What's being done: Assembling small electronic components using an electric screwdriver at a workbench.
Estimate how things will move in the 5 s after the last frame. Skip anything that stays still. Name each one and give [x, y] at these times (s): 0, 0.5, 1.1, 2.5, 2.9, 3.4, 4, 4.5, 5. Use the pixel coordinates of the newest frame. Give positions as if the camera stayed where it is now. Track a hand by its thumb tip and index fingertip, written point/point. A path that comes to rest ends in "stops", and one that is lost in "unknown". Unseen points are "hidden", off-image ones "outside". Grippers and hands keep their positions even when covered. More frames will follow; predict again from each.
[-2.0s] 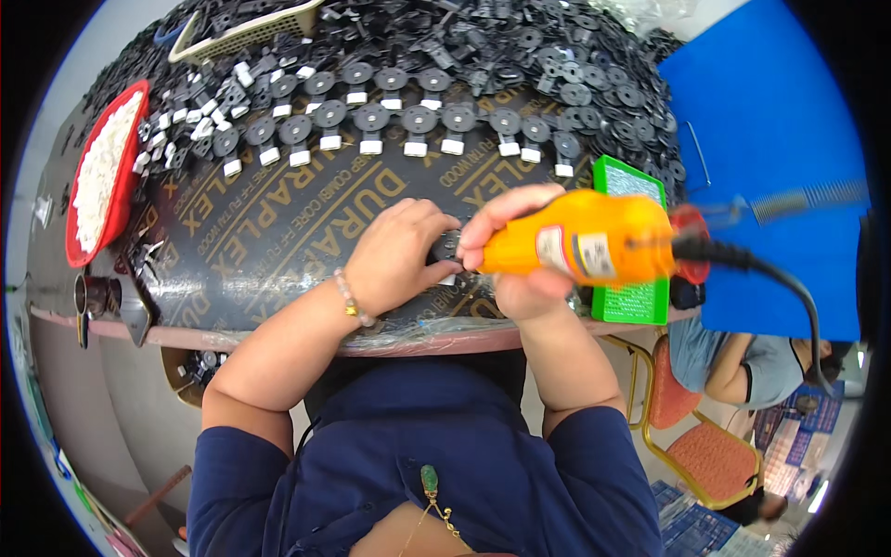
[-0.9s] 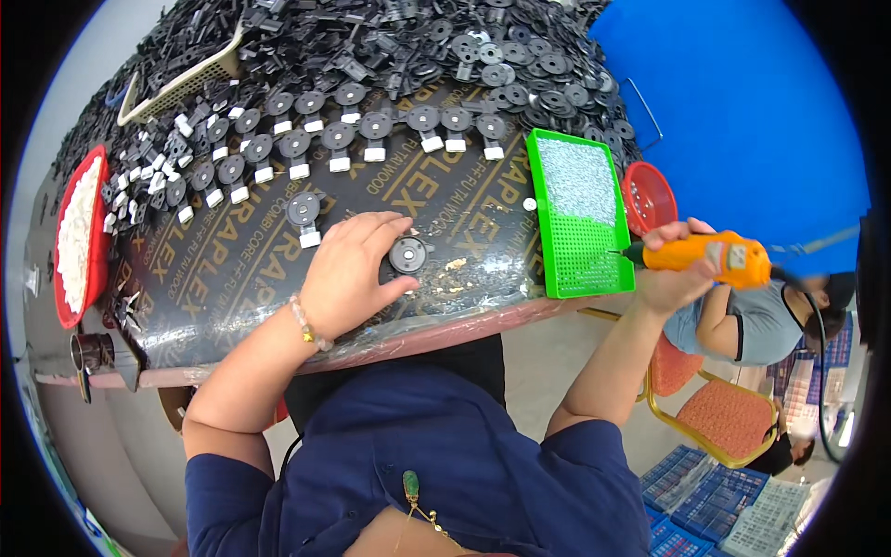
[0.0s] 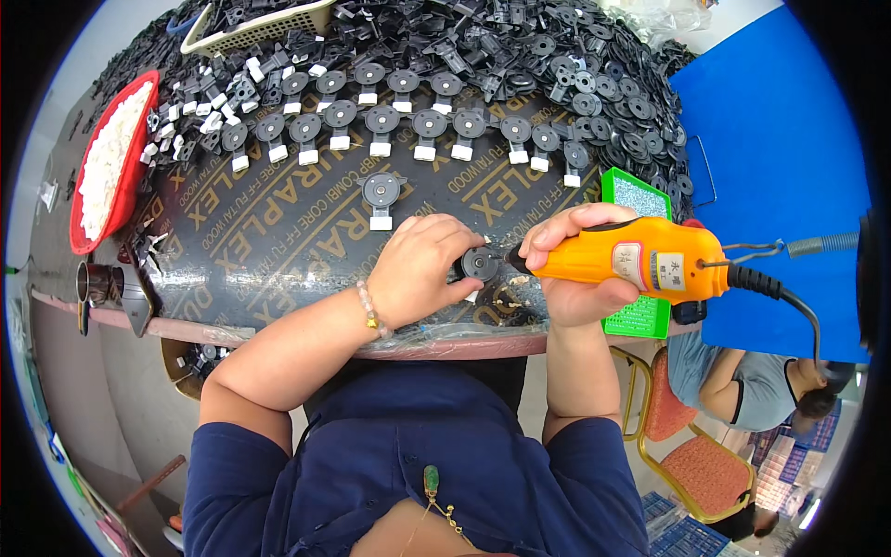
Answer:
orange electric screwdriver: [626, 259] [605, 284] [723, 300] [616, 257] [609, 247] [716, 326] [725, 347] [629, 295] [612, 273]
right hand: [640, 303]/[578, 207] [580, 332]/[545, 227] [725, 320]/[706, 266] [620, 310]/[552, 211] [610, 298]/[546, 206] [721, 349]/[704, 287] [731, 375]/[717, 299] [634, 360]/[573, 242] [616, 332]/[550, 240]

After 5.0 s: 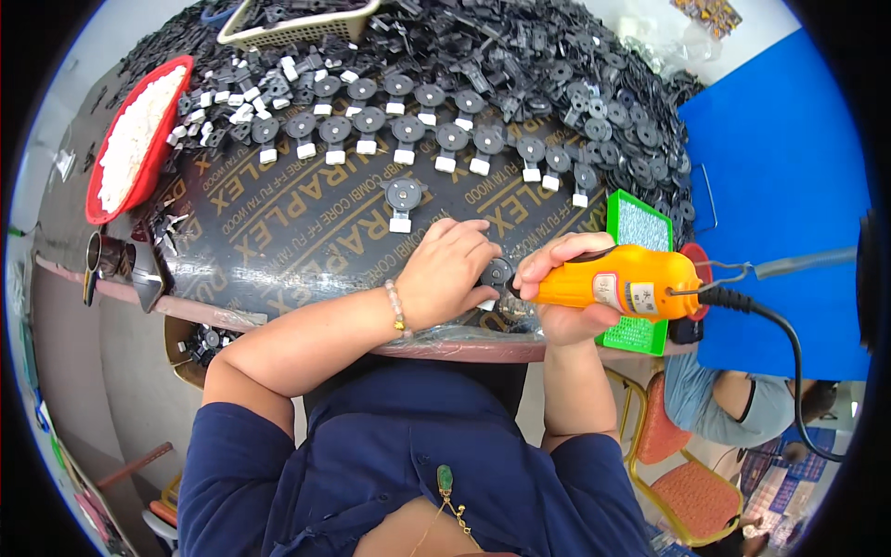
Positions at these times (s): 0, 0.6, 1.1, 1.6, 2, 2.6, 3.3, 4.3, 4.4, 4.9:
orange electric screwdriver: [613, 281] [701, 334] [712, 333] [730, 348] [742, 368] [747, 369] [744, 383] [755, 390] stops
green screw tray: [638, 270] [638, 270] [638, 270] [638, 270] [630, 282] [627, 279] [638, 281] [674, 276] [667, 280] [652, 281]
black round part with white tab: [496, 276] hidden hidden [299, 250] stops
black round part with white tab: [451, 139] [451, 139] [448, 192] [453, 224] stops
left hand: [488, 295]/[496, 256] [366, 234]/[354, 170] [451, 251]/[450, 173] [592, 346]/[614, 302] [651, 275]/[654, 245] [649, 283]/[655, 251] [616, 351]/[634, 295] [630, 322]/[640, 308] [620, 330]/[630, 318] [596, 346]/[602, 333]
right hand: [614, 332]/[558, 251] [720, 376]/[698, 296] [726, 377]/[714, 296] [737, 381]/[732, 314] [744, 394]/[746, 330] [744, 398]/[751, 334] [742, 412]/[751, 348] [751, 424]/[763, 358] [751, 423]/[761, 358] unknown

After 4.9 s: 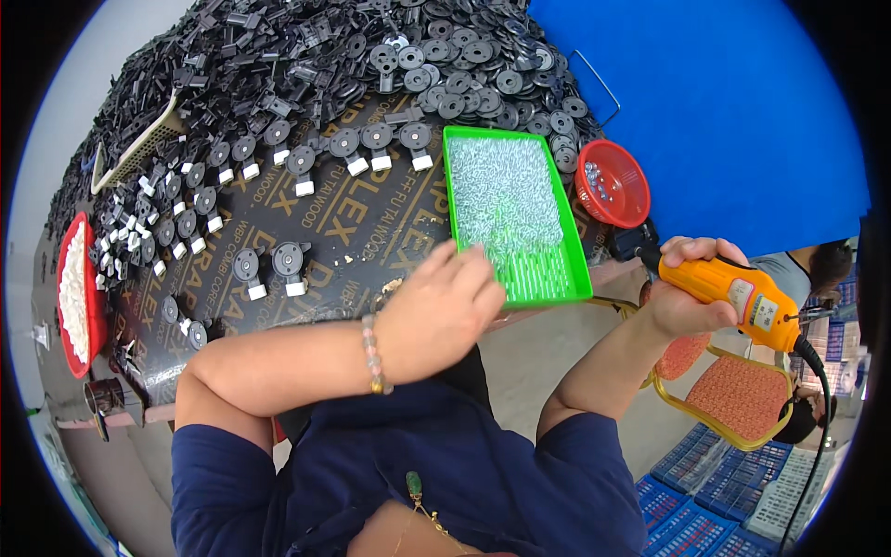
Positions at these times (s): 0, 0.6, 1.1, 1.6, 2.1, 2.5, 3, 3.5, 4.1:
orange electric screwdriver: [729, 293] [726, 288] [649, 237] [582, 196] [576, 197] [561, 260] [364, 231] [342, 241] [577, 181]
green screw tray: [514, 216] [510, 220] [505, 216] [482, 212] stops
black round part with white tab: [288, 262] [288, 262] [288, 262] [288, 262] [314, 272] [330, 279] [341, 278] [340, 279] [353, 283]
left hand: [487, 314]/[484, 299] [490, 319]/[488, 307] [479, 320]/[480, 304] [294, 271]/[277, 230] [324, 284]/[314, 246] [337, 295]/[325, 259] [348, 298]/[336, 264] [349, 297]/[336, 266] [361, 303]/[350, 261]

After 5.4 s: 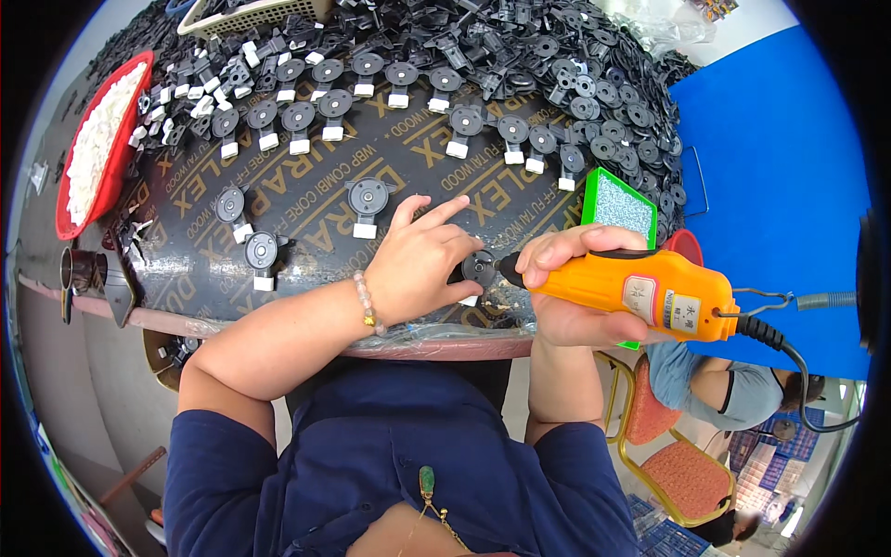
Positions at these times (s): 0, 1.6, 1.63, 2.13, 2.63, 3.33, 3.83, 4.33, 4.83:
orange electric screwdriver: [631, 288] [690, 270] [690, 270] [682, 318] [623, 294] [711, 321] [702, 288] [696, 282] [672, 300]
black round part with white tab: [477, 270] [475, 260] [474, 260] [475, 262] [479, 263] [329, 264] [297, 242] stops
black round part with white tab: [368, 201] [368, 201] [368, 201] [368, 201] [368, 201] [368, 201] [413, 235] [457, 252] [465, 255]
left hand: [470, 290]/[476, 249] [468, 281]/[472, 242] [466, 281]/[472, 243] [469, 281]/[474, 242] [471, 284]/[475, 244] [330, 281]/[326, 242] [408, 247]/[411, 213] [456, 274]/[460, 228] [463, 273]/[468, 233]
right hand: [645, 368]/[599, 235] [701, 290]/[679, 234] [700, 290]/[679, 234] [697, 388]/[669, 262] [621, 354]/[567, 245] [732, 379]/[711, 285] [712, 313]/[691, 250] [704, 303]/[687, 246] [688, 361]/[647, 239]

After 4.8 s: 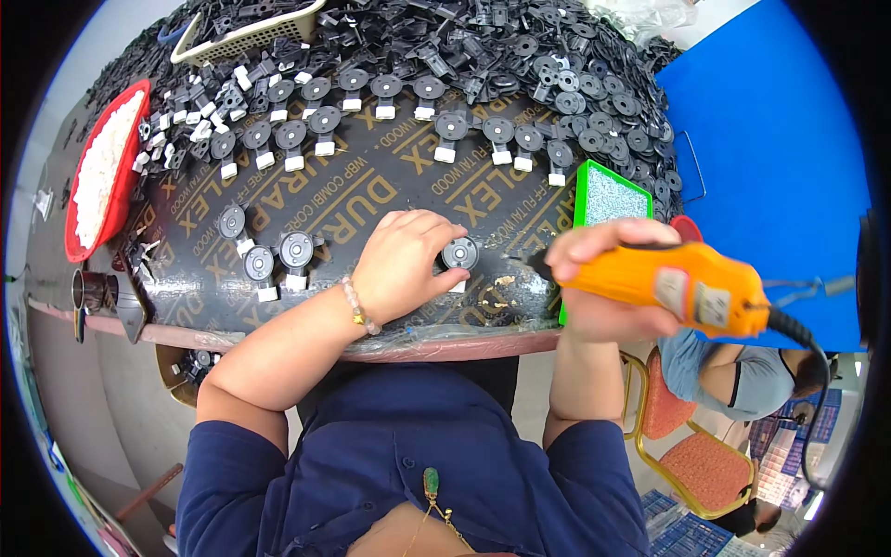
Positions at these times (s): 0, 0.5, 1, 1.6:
orange electric screwdriver: [661, 281] [603, 239] [591, 236] [692, 252]
right hand: [683, 343]/[631, 223] [624, 285]/[560, 190] [586, 274]/[532, 196] [702, 268]/[676, 217]

